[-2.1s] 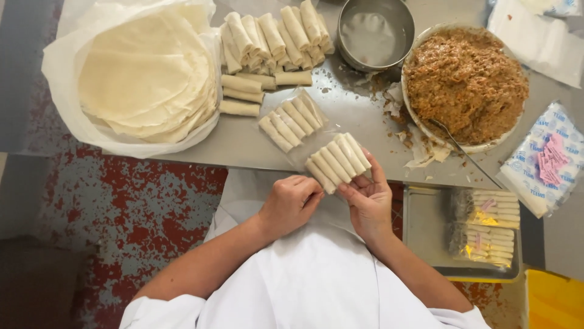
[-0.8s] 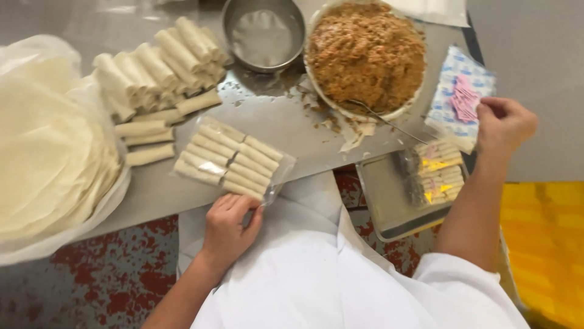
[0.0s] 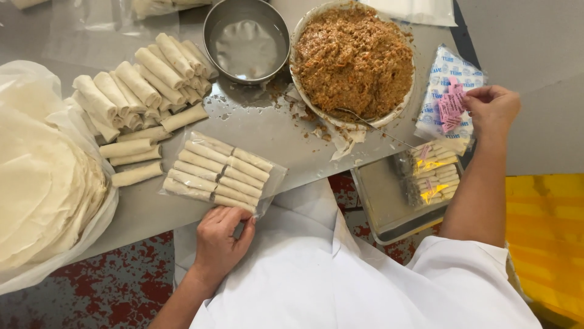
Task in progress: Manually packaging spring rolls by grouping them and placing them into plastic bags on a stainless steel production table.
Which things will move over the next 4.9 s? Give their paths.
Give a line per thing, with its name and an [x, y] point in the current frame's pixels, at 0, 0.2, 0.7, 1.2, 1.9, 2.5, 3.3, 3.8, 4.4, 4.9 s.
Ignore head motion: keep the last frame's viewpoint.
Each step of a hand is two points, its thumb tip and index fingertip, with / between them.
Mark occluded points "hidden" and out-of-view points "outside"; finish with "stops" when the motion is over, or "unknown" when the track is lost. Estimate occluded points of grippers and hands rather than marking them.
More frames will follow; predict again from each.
clear plastic bag for spring rolls: [224, 174] [224, 172] [215, 178] [211, 179] [207, 180] [352, 226] [448, 190] [431, 189] stops
bunch of spring rolls: [243, 181] [243, 181] [243, 181] [245, 182] [243, 180] [369, 225] [438, 189] hidden hidden hidden
small pink paper label: [459, 96] [475, 91] [311, 196] [258, 194] [245, 188] [339, 217] [447, 182] [438, 180] stops
left hand: [249, 218]/[249, 224] [248, 217]/[248, 223] [254, 219]/[252, 227] [254, 225]/[252, 230] [260, 230]/[257, 233] [274, 244]/[272, 242] [277, 238]/[275, 237] [105, 127]/[104, 132] outside outside
right hand: [461, 97]/[466, 95] [478, 89]/[480, 89] [316, 198]/[313, 191] [275, 201]/[276, 192] [248, 203]/[270, 189] [392, 199]/[379, 198] [433, 199]/[438, 193] [439, 105]/[450, 69] [218, 131]/[207, 132] [212, 111]/[204, 111]

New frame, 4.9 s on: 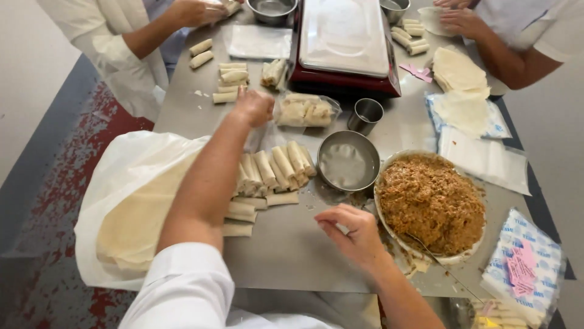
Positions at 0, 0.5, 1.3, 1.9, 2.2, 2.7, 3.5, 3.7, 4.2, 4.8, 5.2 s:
clear plastic bag for spring rolls: [263, 133] [282, 229] [273, 265] [293, 253] [313, 266] [307, 252] stops
bunch of spring rolls: hidden hidden hidden hidden hidden hidden [243, 155] [251, 158] [261, 161] [257, 165] [266, 166]
left hand: [272, 113]/[272, 109] [296, 207]/[307, 200] [306, 279]/[293, 287] [311, 308]/[304, 314] [328, 322]/outside [279, 223]/[265, 211] [248, 163]/[240, 152] [251, 155]/[254, 150] [264, 158]/[265, 150] [256, 163]/[258, 154] [266, 165]/[265, 154]
right hand: [322, 219]/[316, 217] [322, 233]/[325, 227] [308, 263]/[318, 269] [301, 275]/[296, 236] [327, 254]/[318, 217] [367, 296]/[357, 295] [283, 167]/[287, 158] [276, 162]/[280, 153] [264, 166]/[270, 153] [282, 162]/[288, 154] [271, 163]/[278, 149]

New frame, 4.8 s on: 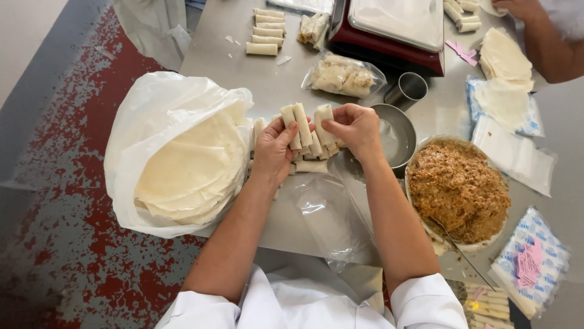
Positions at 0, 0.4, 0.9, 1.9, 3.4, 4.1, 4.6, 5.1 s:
bunch of spring rolls: [297, 124] [307, 126] [290, 131] [293, 136] [271, 132] [317, 160] [357, 192] [393, 275]
left hand: [297, 122]/[298, 113] [307, 125]/[305, 114] [308, 125]/[302, 115] [313, 140]/[304, 131] [285, 141]/[275, 136] [331, 170]/[319, 158] [354, 191]/[357, 172] [336, 263]/[332, 263]
right hand: [321, 125]/[327, 118] [314, 124]/[323, 110] [317, 130]/[318, 105] [324, 115]/[325, 110] [308, 131]/[307, 122] [342, 171]/[355, 150] [348, 228]/[392, 187] [394, 301]/[417, 255]

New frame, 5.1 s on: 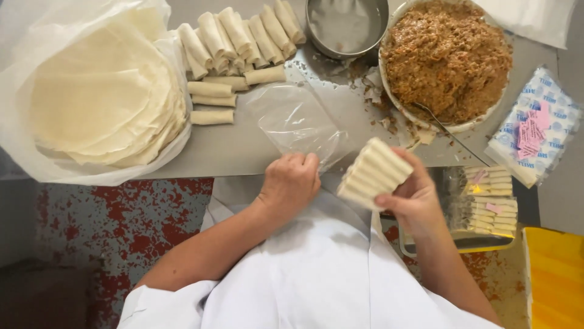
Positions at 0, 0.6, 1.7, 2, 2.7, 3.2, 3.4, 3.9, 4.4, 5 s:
clear plastic bag for spring rolls: [299, 123] [299, 116] [292, 189] [239, 139] [321, 75] [320, 164] [310, 140] [301, 133] stops
bunch of spring rolls: [374, 174] [346, 167] [328, 166] [265, 122] [316, 58] [301, 152] [293, 128] [281, 117] stops
left hand: [311, 175]/[306, 175] [315, 175]/[306, 187] [302, 152]/[300, 153] [339, 140]/[331, 139] [314, 122]/[305, 137] [298, 155]/[294, 131] [284, 119]/[276, 94] [268, 72]/[268, 70] [242, 6]/outside [240, 7]/outside
right hand: [372, 198]/[394, 145] [345, 186]/[367, 148] [333, 176]/[310, 146] [297, 164]/[298, 145] [304, 92]/[354, 40] [325, 158]/[324, 127] [328, 169]/[329, 124] [288, 12]/[285, 6] [275, 6]/outside outside

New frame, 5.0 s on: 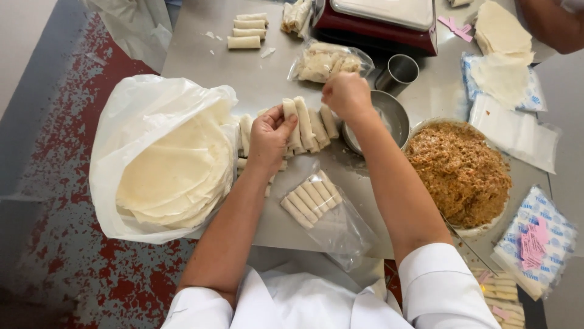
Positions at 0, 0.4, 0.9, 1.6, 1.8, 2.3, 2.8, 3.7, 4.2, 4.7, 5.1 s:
bunch of spring rolls: [297, 121] [306, 125] [306, 132] [264, 148] [270, 155] [284, 159] [274, 154] [264, 155] [297, 163] [304, 180] [380, 212]
left hand: [297, 115]/[296, 105] [307, 121]/[304, 109] [303, 130]/[299, 115] [278, 140]/[270, 128] [285, 146]/[277, 133] [302, 156]/[293, 146] [286, 151]/[277, 144] [281, 154]/[269, 146] [315, 167]/[302, 153] [303, 168]/[304, 163] [361, 248]/[339, 209]
right hand: [321, 102]/[321, 95] [312, 117]/[325, 99] [314, 143]/[322, 117] [316, 123]/[318, 110] [318, 132]/[317, 118] [302, 164]/[300, 145] [313, 129]/[316, 115] [300, 127]/[298, 115] [320, 164]/[323, 147] [330, 192]/[332, 165] [371, 240]/[411, 201]

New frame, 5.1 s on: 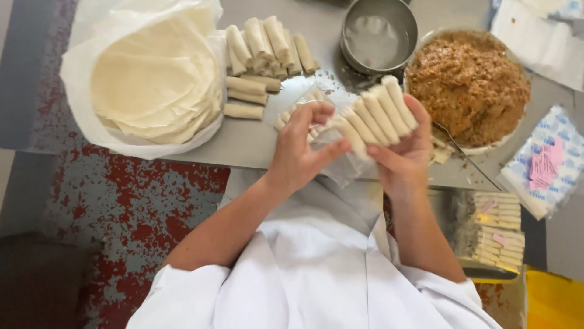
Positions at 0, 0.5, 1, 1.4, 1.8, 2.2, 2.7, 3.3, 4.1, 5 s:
bunch of spring rolls: [297, 111] [297, 111] [297, 111] [297, 111] [308, 122] [303, 119] stops
bunch of spring rolls: [376, 117] [363, 187] [361, 172] [352, 158] [338, 149] [330, 148] stops
small pink paper label: hidden hidden hidden hidden hidden hidden hidden [538, 170] [577, 160] [582, 160]
left hand: [352, 148]/[331, 112] [342, 181]/[329, 190] [341, 185]/[331, 194] [344, 186]/[336, 194] [344, 193]/[334, 200] [338, 188]/[328, 196] [332, 189]/[326, 194] [337, 184]/[331, 191] stops
right hand: [366, 145]/[411, 99] [368, 208]/[373, 163] [364, 193]/[385, 160] [358, 181]/[380, 149] [345, 166]/[362, 139] [359, 188]/[364, 161] [508, 177]/[502, 163] [531, 177]/[539, 169] outside [583, 164]/outside

